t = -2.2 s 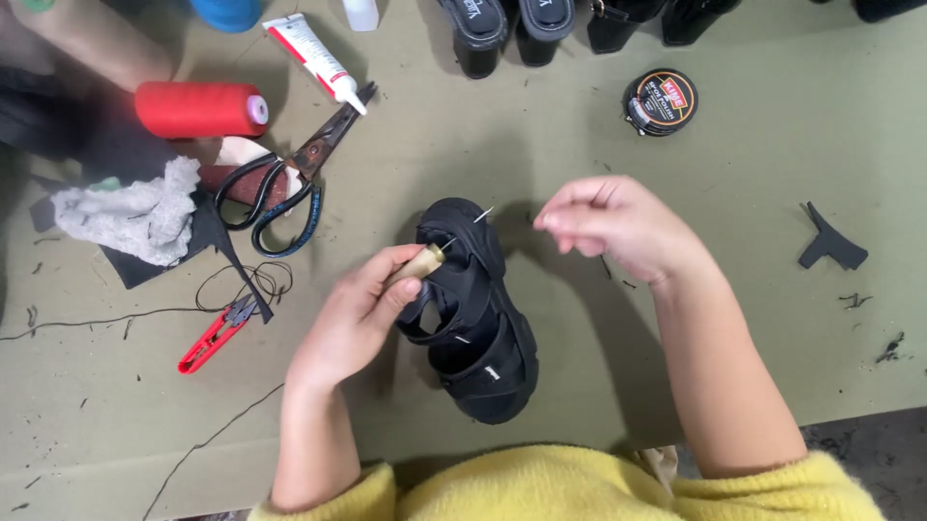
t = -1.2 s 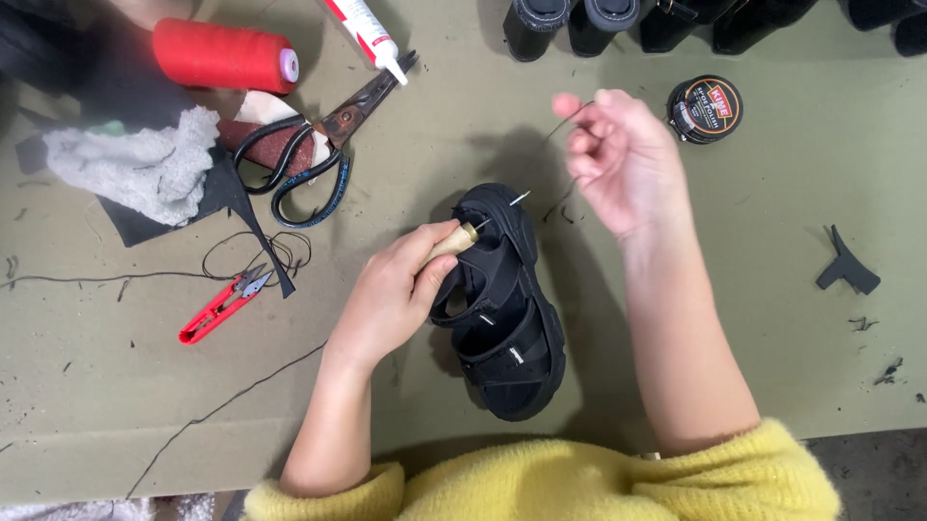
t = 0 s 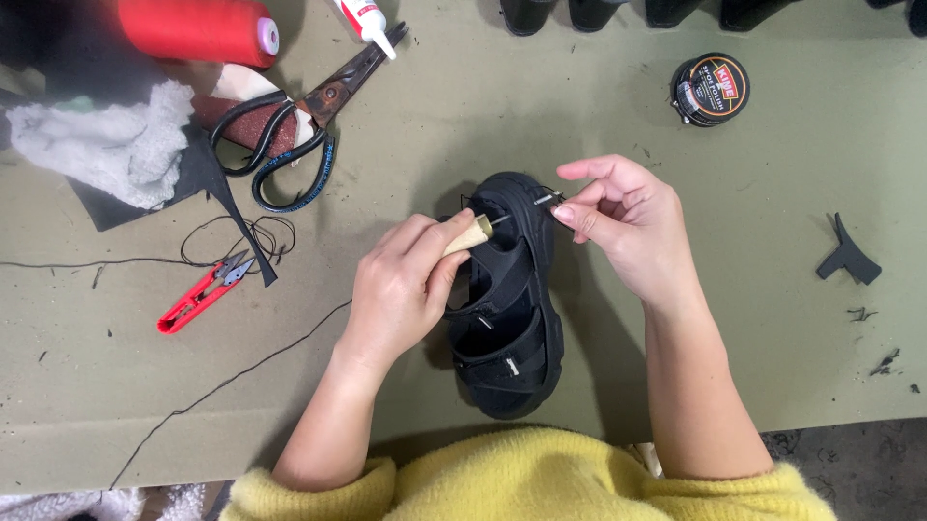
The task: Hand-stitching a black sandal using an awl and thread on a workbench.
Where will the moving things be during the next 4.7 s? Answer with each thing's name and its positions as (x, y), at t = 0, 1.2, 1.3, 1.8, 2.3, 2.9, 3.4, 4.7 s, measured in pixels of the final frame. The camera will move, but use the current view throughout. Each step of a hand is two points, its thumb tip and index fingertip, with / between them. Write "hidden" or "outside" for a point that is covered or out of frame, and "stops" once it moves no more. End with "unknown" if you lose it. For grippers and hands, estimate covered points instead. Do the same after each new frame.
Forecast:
black sandal: (505, 295) (527, 268) (524, 274) (516, 275) (515, 264) (514, 263) (507, 265) (507, 255)
wooden-handled awl: (479, 229) (472, 204) (469, 206) (467, 212) (469, 212) (467, 221) (461, 231) (451, 247)
long black stitching thread: (246, 372) (261, 359) stops
left hand: (463, 248)/(473, 220) (462, 224)/(456, 228) (472, 198)/(483, 241) (470, 217)/(469, 249) (475, 224)/(475, 254) (468, 230)/(479, 257) (463, 242)/(472, 266) (453, 258)/(462, 280)
right hand: (558, 210)/(563, 175) (496, 204)/(521, 166) (494, 208)/(521, 166) (490, 194)/(509, 171) (488, 198)/(510, 169) (485, 191)/(504, 163) (481, 199)/(495, 172) (479, 200)/(489, 172)

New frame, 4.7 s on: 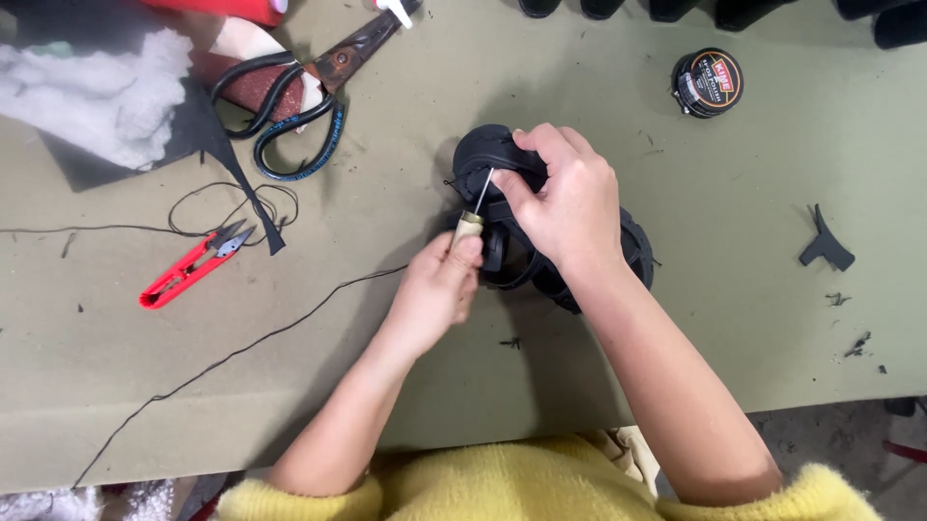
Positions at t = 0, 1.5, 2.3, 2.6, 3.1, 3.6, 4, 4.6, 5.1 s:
black sandal: (529, 232) (563, 246) (589, 252) (591, 261) (589, 275) (587, 278) (585, 283) (582, 287) (580, 290)
wooden-handled awl: (469, 224) (475, 292) (499, 293) (494, 296) (475, 279) (473, 292) (460, 291) (466, 314) (464, 312)
left hand: (473, 235)/(478, 259) (483, 311)/(470, 336) (509, 314)/(470, 341) (506, 319)/(470, 338) (486, 303)/(445, 321) (479, 314)/(453, 320) (459, 312)/(433, 319) (468, 337)/(437, 348) (471, 337)/(433, 350)
right hand: (502, 175)/(515, 146) (564, 220)/(616, 156) (603, 241)/(656, 175) (607, 254)/(659, 185) (601, 274)/(654, 200) (598, 276)/(648, 202) (595, 281)/(646, 210) (589, 286)/(642, 215) (588, 289)/(642, 217)

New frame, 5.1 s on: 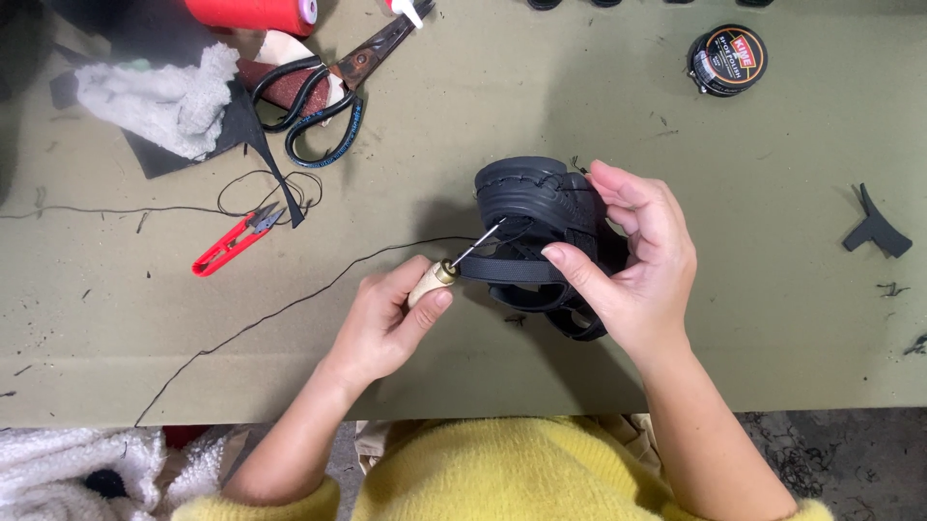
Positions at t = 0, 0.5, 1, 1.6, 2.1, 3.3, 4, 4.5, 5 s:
black sandal: (542, 246) (544, 248) (545, 250) (544, 248) (546, 249) (549, 246) (553, 245) (565, 255) (573, 217)
wooden-handled awl: (443, 272) (442, 258) (445, 243) (435, 254) (435, 253) (439, 282) hidden hidden (638, 268)
long black stitching thread: (290, 304) (290, 304) (290, 304) (290, 304) (290, 304) (290, 304) (394, 244) (451, 211) (497, 180)
left hand: (446, 293)/(417, 307) (450, 278)/(434, 292) (450, 262)/(416, 280) (429, 272)/(417, 270) (427, 267)/(405, 270) (437, 299)/(404, 297) unknown
right hand: (548, 244)/(599, 174) (551, 249)/(602, 179) (554, 250)/(600, 181) (553, 248)/(600, 180) (555, 248)/(603, 178) (557, 245)/(608, 175) (596, 186)/(602, 162) (634, 203)/(626, 203) (698, 169)/(691, 181)

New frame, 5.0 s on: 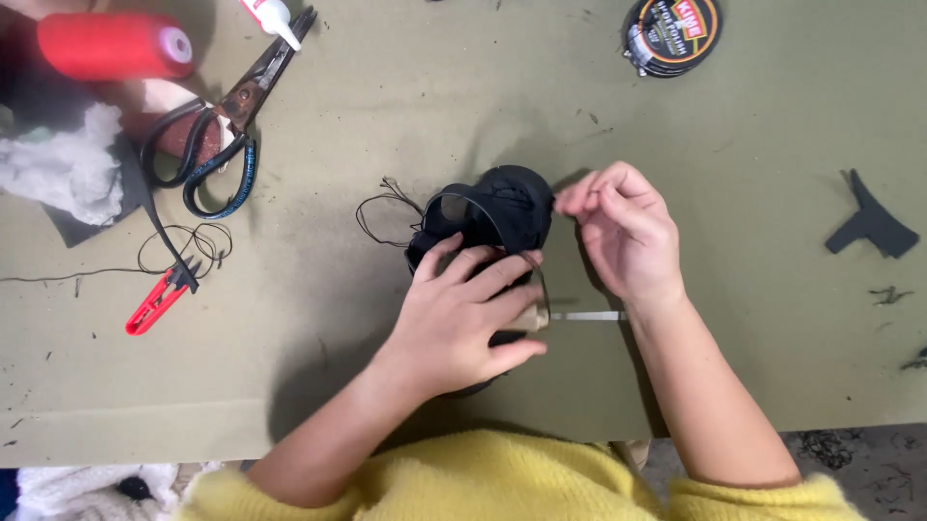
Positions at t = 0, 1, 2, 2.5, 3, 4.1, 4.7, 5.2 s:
black sandal: (482, 246) (484, 238) (480, 241) (472, 235) (485, 270) (456, 282) (444, 295) (401, 337)
wooden-handled awl: (536, 316) (549, 297) (545, 299) (540, 291) (495, 336) (110, 433) (351, 239) (148, 396)
long black stitching thread: (388, 217) (614, 235) (615, 273) (591, 262) (623, 328) (293, 353) (240, 394) (178, 442)
left hand: (540, 338)/(534, 296) (547, 297)/(537, 270) (542, 298)/(535, 271) (543, 295)/(529, 269) (480, 347)/(469, 325) (203, 414)/(205, 383) (374, 260)/(363, 264) (218, 418)/(252, 416)
right hand: (601, 194)/(597, 207) (796, 240)/(797, 270) (876, 353)/(885, 353) (802, 401)/(805, 413) (775, 320)/(765, 342) (471, 231)/(538, 189) (406, 251)/(439, 207) (378, 332)/(428, 288)

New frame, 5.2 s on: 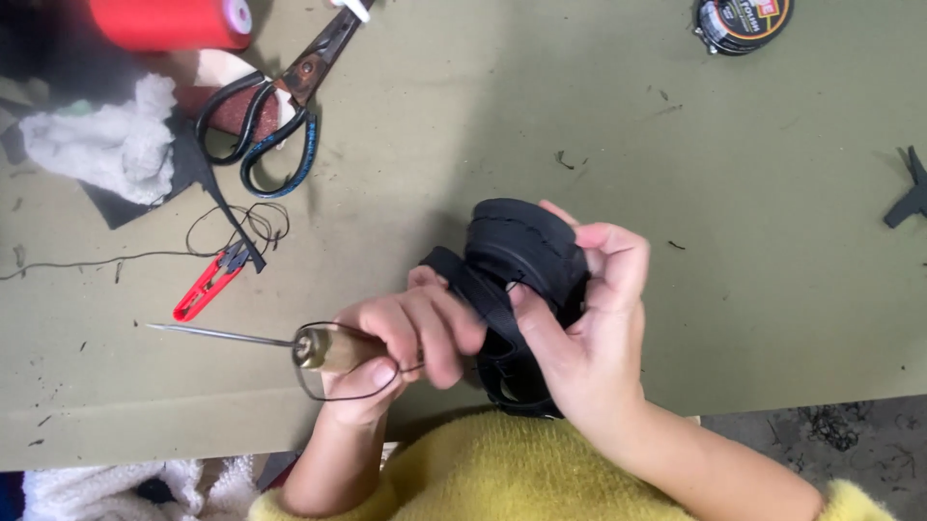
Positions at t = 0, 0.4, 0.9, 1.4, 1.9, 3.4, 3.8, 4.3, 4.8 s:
black sandal: (514, 301) (515, 308) (510, 323) (514, 342) (495, 348) (472, 362) (487, 360) (505, 374) (516, 383)
wooden-handled awl: (314, 347) (319, 280) (321, 274) (311, 402) (280, 301) (349, 248) (342, 258) (364, 249) (222, 459)
long black stitching thread: (348, 394) (429, 339) (423, 343) (447, 396) (423, 390) (405, 335) (405, 333) (418, 275) (427, 290)
left hand: (392, 368)/(407, 370) (368, 303)/(379, 316) (360, 295)/(371, 308) (387, 391)/(393, 397) (325, 338)/(324, 346) (376, 263)/(377, 279) (379, 274)/(385, 285) (383, 269)/(371, 226) (241, 430)/(210, 352)
right hand: (518, 288)/(575, 240) (521, 298)/(562, 216) (513, 312)/(547, 238) (548, 342)/(578, 271) (542, 346)/(547, 346) (517, 445)/(515, 448) (520, 438)/(533, 411) (497, 382)/(498, 256) (558, 374)/(529, 285)

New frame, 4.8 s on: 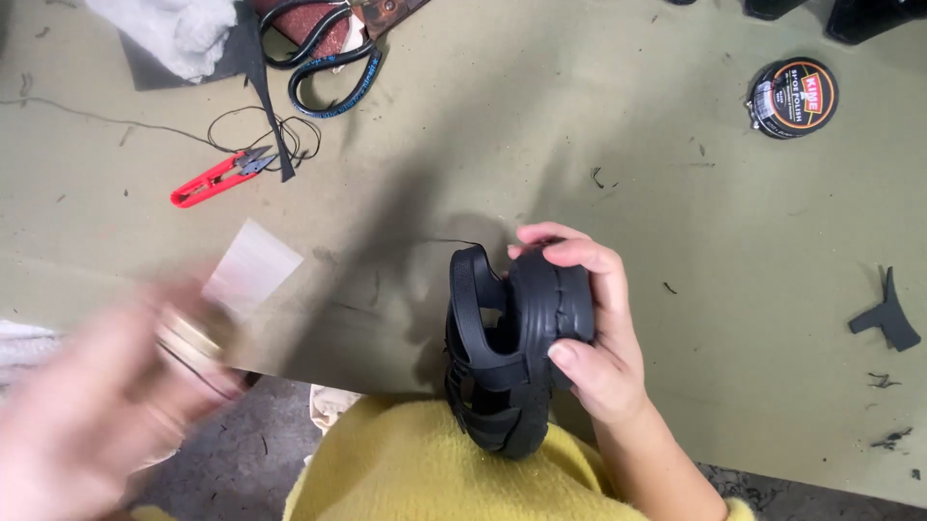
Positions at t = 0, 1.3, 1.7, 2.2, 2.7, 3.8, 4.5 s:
black sandal: (514, 340) (534, 351) (540, 347) (537, 342) (534, 354) stops
wooden-handled awl: (196, 333) (474, 403) (496, 400) (504, 409) (463, 417) (470, 406) (491, 407)
long black stitching thread: (442, 242) (462, 419) (484, 423) (487, 427) (449, 428) (458, 421) (478, 414)
left hand: (223, 312)/(216, 226) (478, 415)/(528, 371) (498, 421)/(528, 377) (496, 417)/(540, 403) (460, 428)/(502, 383) (459, 415)/(528, 378) (477, 414)/(529, 378)
right hand: (559, 340)/(552, 257) (560, 369)/(589, 291) (562, 363)/(595, 286) (564, 366)/(595, 288) (563, 375)/(592, 296) (557, 389)/(585, 314) (558, 380)/(594, 312)

